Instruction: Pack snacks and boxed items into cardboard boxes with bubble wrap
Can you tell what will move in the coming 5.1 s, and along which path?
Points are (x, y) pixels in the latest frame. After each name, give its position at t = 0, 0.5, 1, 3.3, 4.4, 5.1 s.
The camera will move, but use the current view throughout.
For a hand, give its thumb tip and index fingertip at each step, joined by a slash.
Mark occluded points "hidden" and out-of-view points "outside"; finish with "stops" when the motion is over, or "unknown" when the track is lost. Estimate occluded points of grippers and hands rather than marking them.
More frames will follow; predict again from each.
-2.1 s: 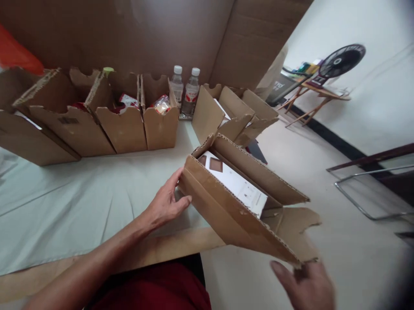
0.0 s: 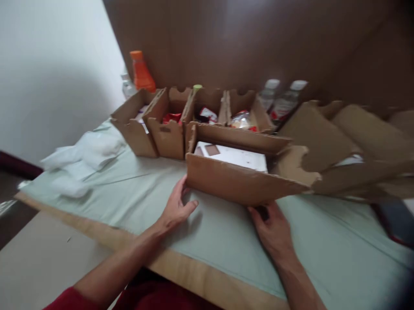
long bubble wrap strip: hidden hidden hidden (66, 158) (75, 159) (240, 244)
short bubble wrap sheet: (70, 187) (70, 187) (123, 188) (80, 184) stops
left hand: (197, 203)/(189, 175) (78, 197)/(77, 181) (114, 199)/(123, 189) (84, 166)/(74, 153) (53, 146)/(52, 146) (201, 234)/(208, 231)

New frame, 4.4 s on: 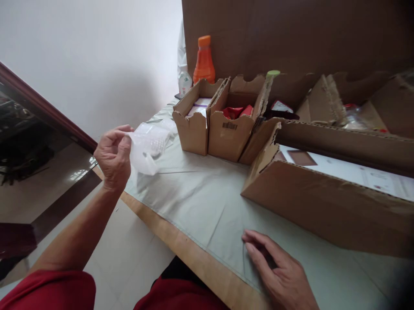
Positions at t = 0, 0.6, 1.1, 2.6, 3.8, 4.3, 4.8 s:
long bubble wrap strip: (144, 151) outside outside (304, 271) (311, 287) (229, 261) (218, 248)
left hand: (130, 137)/(130, 137) (281, 275)/(292, 275) (254, 246)/(248, 246) (230, 252)/(248, 232) (225, 226)/(225, 228) (213, 170)/(215, 167) (227, 175)/(232, 165)

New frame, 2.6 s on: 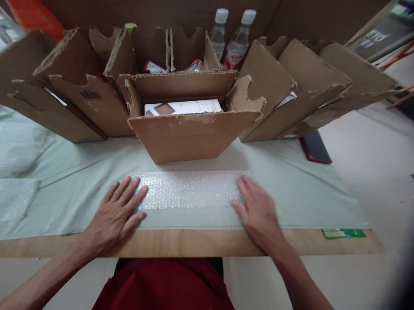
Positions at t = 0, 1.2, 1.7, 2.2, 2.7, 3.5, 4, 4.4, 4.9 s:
long bubble wrap strip: (193, 190) (194, 198) (138, 221) (131, 217) (125, 200) (130, 198) (127, 195) (127, 192) (130, 187)
left hand: (147, 212)/(154, 188) (133, 195)/(134, 197) (99, 150)/(105, 146) (127, 149)/(129, 138) (85, 273)/(90, 235) (115, 241)/(112, 219) (116, 232)/(123, 222) (118, 231)/(118, 218) (119, 210)/(122, 201)
right hand: (221, 200)/(222, 180) (237, 184)/(241, 186) (170, 246)/(167, 217) (162, 264)/(139, 253) (143, 240)/(143, 248) (148, 241)/(136, 240) (143, 227)/(134, 219) (145, 226)/(134, 225) (142, 217)/(137, 208)

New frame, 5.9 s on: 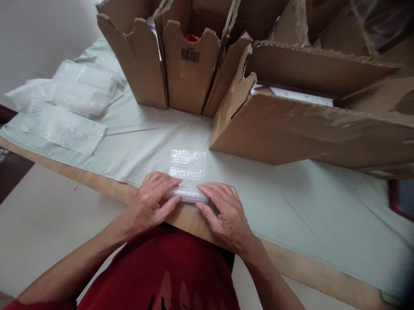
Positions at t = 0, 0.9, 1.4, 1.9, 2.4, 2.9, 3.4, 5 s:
long bubble wrap strip: (188, 177) (182, 174) (182, 170) (180, 190) (213, 202) (239, 212) outside hidden
left hand: (178, 193)/(183, 182) (174, 177)/(176, 166) (170, 170)/(172, 160) (177, 189)/(182, 163) (216, 216)/(211, 212) (231, 225)/(237, 213) (226, 189)/(226, 179) (222, 196)/(231, 192)
right hand: (200, 201)/(197, 189) (199, 188)/(191, 178) (187, 174)/(188, 160) (195, 197)/(182, 180) (239, 213)/(252, 168) (266, 224)/(260, 215) outside (357, 119)/(336, 126)

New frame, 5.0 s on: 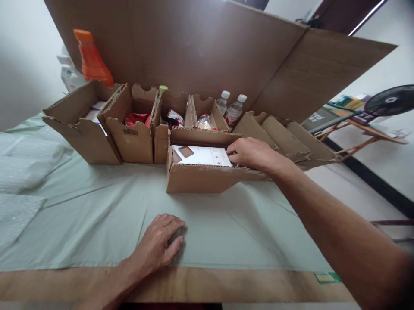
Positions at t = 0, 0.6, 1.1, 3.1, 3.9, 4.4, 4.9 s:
cardboard box with white and brown carton: (206, 164) (206, 164) (211, 165) (253, 199) (258, 181) (238, 153) (241, 149)
long bubble wrap strip: hidden (235, 159) (236, 158) (278, 212) (267, 202) hidden hidden
left hand: (179, 236)/(187, 228) (180, 234)/(186, 228) (188, 185)/(175, 156) (213, 230)/(210, 198) (232, 232)/(228, 197) (230, 232)/(229, 198) (230, 230)/(230, 200)
right hand: (235, 158)/(230, 162) (241, 149)/(236, 152) (230, 180)/(230, 170) (276, 226)/(265, 212) (259, 216)/(259, 214) (241, 181)/(246, 190) (227, 188)/(222, 177)

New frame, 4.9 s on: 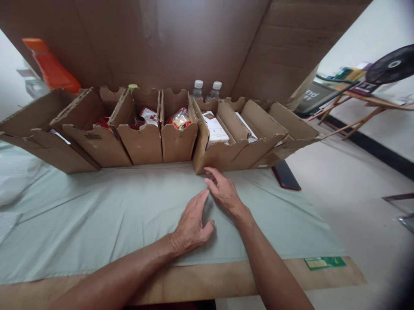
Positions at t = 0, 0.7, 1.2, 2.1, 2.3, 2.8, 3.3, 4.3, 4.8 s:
cardboard box with red cracker packet: (179, 127) (179, 127) (177, 135) (179, 196) (150, 194) (154, 194) (150, 195) (167, 205) (174, 193)
left hand: (209, 222)/(209, 192) (211, 225)/(207, 193) (175, 273)/(183, 242) (136, 218)/(127, 198) (116, 221)/(111, 209) (125, 218)/(121, 205) (126, 217)/(121, 206) (117, 228)/(116, 218) unknown
right hand: (206, 180)/(202, 169) (197, 156)/(194, 142) (177, 149)/(174, 150) (211, 244)/(213, 213) (211, 203)/(206, 189) (206, 168)/(205, 164) (228, 168)/(226, 166) (187, 239)/(189, 225) unknown

